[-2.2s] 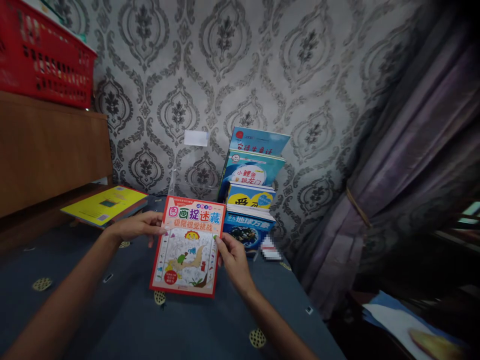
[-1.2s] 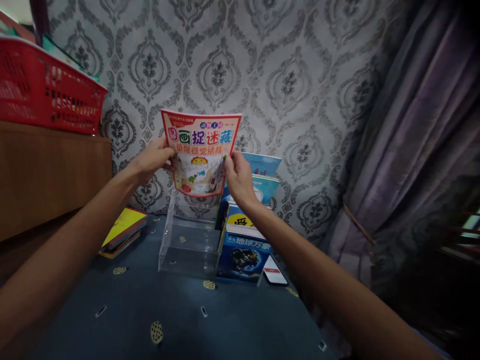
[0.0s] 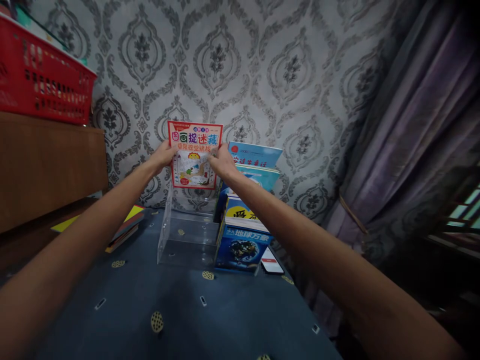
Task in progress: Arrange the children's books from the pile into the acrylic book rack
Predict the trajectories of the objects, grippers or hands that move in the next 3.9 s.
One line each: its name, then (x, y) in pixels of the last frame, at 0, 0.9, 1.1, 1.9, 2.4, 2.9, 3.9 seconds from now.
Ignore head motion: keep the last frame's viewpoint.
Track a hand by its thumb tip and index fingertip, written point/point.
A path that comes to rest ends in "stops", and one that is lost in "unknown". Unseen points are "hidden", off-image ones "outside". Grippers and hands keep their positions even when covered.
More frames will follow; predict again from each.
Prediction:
red-bordered picture puzzle book: (194, 156) (197, 169) stops
left hand: (185, 150)/(183, 146) (184, 163)/(184, 160) (184, 164)/(182, 162) (181, 163)/(181, 163) (181, 165)/(180, 164) (179, 172)/(177, 166) (164, 185)/(166, 178)
right hand: (208, 156)/(211, 148) (209, 162)/(206, 150) (210, 166)/(206, 155) (198, 244)/(190, 241) (197, 251)/(190, 248) (195, 259)/(189, 257) (183, 313)/(173, 306)

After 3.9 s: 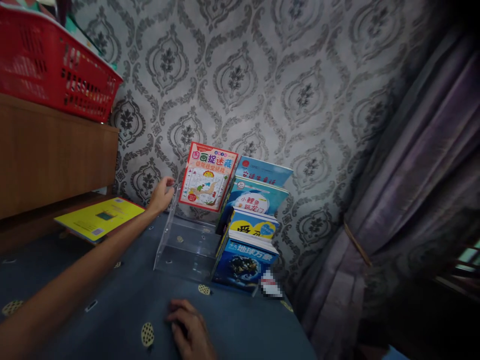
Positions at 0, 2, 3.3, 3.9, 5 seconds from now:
yellow math workbook: (101, 217) (102, 217) outside (160, 356) (168, 358)
left hand: (172, 189)/(174, 182) (106, 238)/(108, 236) (155, 326)/(164, 303) (142, 300)/(150, 288) (135, 311)/(161, 299)
right hand: (174, 328)/(165, 318) (173, 329)/(162, 325) (187, 340)/(185, 329) (179, 328)/(175, 310) (205, 346)/(203, 308)

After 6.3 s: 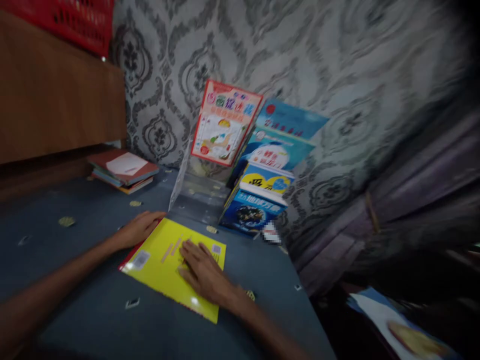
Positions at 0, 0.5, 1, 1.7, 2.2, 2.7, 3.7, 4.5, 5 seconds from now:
yellow math workbook: (179, 262) (180, 256) (177, 260) (182, 259) (180, 259) (184, 255) (204, 228) (191, 281) (188, 281)
left hand: (158, 222)/(166, 218) (155, 221)/(162, 214) (161, 230)/(164, 225) (206, 313)/(221, 311) (171, 302)/(192, 293) unknown
right hand: (179, 272)/(175, 251) (120, 291)/(114, 270) (212, 250)/(202, 242) (220, 248)/(212, 237) (215, 259)/(208, 244) (154, 269)/(143, 257) (232, 248)/(230, 239) (213, 270)/(214, 281) (180, 242)/(176, 226)

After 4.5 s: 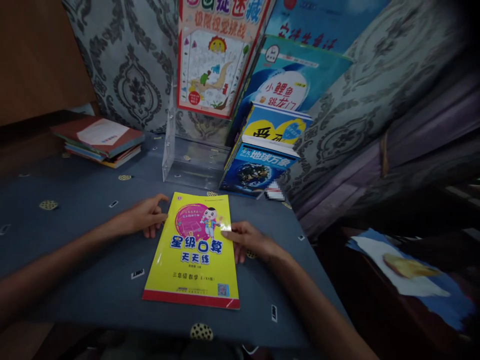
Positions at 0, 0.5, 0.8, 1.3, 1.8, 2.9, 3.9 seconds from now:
yellow math workbook: (196, 246) (193, 246) (194, 245) (193, 243) (193, 242) (193, 242) (191, 233)
left hand: (173, 217)/(172, 204) (172, 210)/(178, 202) (172, 209)/(178, 201) (171, 210)/(178, 202) (173, 212)/(179, 202) (170, 204)/(175, 195) (175, 201)/(174, 189)
right hand: (218, 234)/(220, 242) (179, 211)/(173, 196) (183, 210)/(183, 193) (214, 222)/(214, 203) (208, 313)/(211, 248) (192, 335)/(194, 266) (197, 218)/(206, 201)

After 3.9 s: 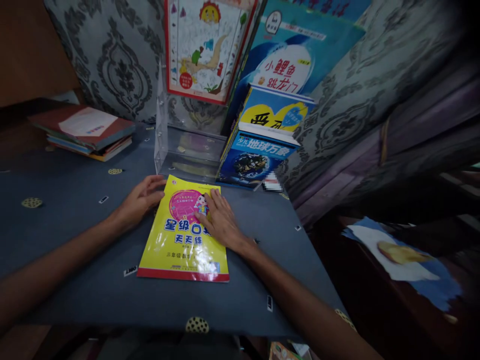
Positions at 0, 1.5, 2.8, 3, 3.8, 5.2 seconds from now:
yellow math workbook: (187, 227) (191, 188) (195, 180) (190, 179) (182, 151) outside
left hand: (169, 195)/(168, 183) (160, 205)/(174, 192) (167, 188)/(181, 186) (168, 186)/(180, 186) (145, 152)/(159, 144) outside
right hand: (193, 212)/(202, 194) (214, 197)/(209, 199) (217, 197)/(212, 196) (216, 195)/(211, 195) (218, 159)/(217, 160) outside

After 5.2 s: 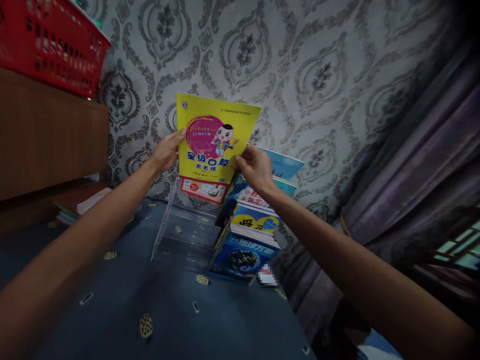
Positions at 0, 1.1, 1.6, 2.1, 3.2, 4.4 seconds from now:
yellow math workbook: (211, 143) (218, 142) (216, 143) (219, 140) (214, 145) (209, 163)
left hand: (186, 129)/(194, 133) (196, 127)/(199, 129) (197, 139)/(199, 137) (200, 144)/(200, 141) (198, 149)/(198, 149) (196, 153)/(191, 151)
right hand: (233, 157)/(232, 154) (242, 158)/(242, 155) unknown

